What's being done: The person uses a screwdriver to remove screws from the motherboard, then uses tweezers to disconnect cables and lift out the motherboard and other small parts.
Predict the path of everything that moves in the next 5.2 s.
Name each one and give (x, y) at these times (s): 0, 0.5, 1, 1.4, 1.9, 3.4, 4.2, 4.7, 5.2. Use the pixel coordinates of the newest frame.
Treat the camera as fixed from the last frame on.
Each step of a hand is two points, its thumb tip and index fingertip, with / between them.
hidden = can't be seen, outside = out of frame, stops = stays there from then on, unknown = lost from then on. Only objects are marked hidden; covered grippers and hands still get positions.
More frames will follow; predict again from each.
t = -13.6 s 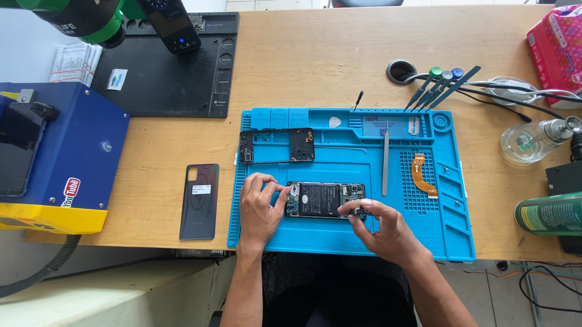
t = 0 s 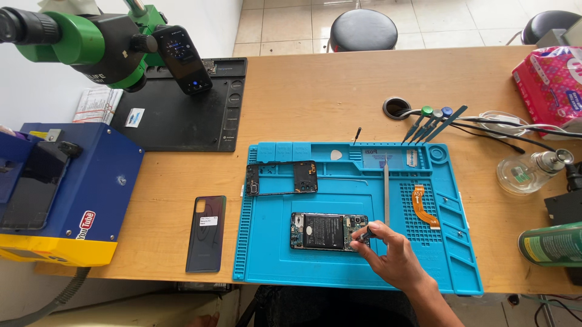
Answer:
right hand: (357, 254)/(369, 228) (350, 257)/(360, 230) (352, 255)/(359, 227) (349, 262)/(357, 235) (348, 259)/(360, 236) (353, 260)/(366, 237) (353, 258)/(366, 232) stops

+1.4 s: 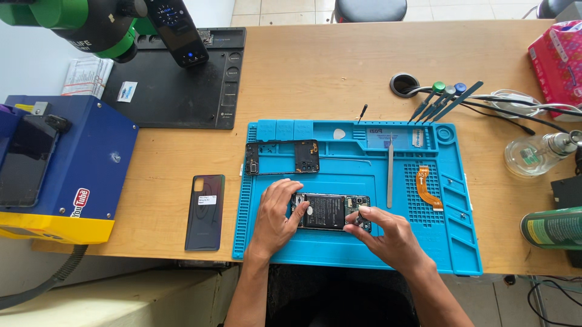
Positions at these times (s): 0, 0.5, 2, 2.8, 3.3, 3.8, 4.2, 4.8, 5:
silver precision screwdriver with black cap: (360, 219) (362, 220) (367, 221) (369, 216) (370, 217) (364, 215) (361, 213) (367, 209) (373, 209)
right hand: (351, 240)/(361, 213) (349, 238)/(363, 215) (355, 238)/(370, 215) (356, 236)/(371, 210) (355, 234)/(373, 210) (358, 230)/(372, 208) (357, 230)/(368, 204) (359, 231)/(377, 197) (362, 231)/(389, 192)

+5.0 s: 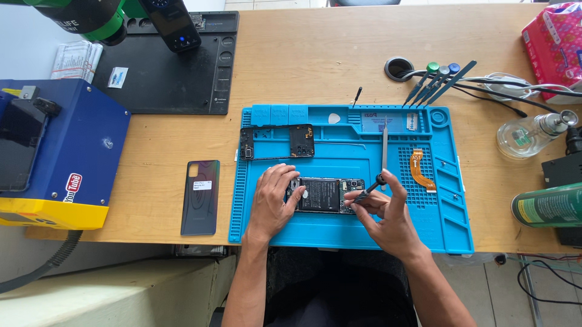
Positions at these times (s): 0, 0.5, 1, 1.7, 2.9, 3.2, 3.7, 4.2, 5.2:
silver precision screwdriver with black cap: (367, 191) (391, 185) (399, 188) (464, 192) (464, 188) (457, 187) (465, 191) stops
left hand: (304, 191)/(301, 178) (332, 211)/(332, 201) (355, 208)/(357, 203) (392, 198)/(394, 197) (395, 193)/(402, 184) (396, 190)/(401, 184) (405, 196)/(410, 185) (383, 174)/(373, 180) (262, 141)/(263, 132)
right hand: (356, 213)/(383, 173) (369, 202)/(425, 168) (373, 204)/(436, 172) (433, 194)/(502, 188) (435, 189)/(492, 187) (431, 188)/(497, 185) (436, 191)/(501, 189) (438, 191)/(504, 188) (434, 193)/(500, 188)

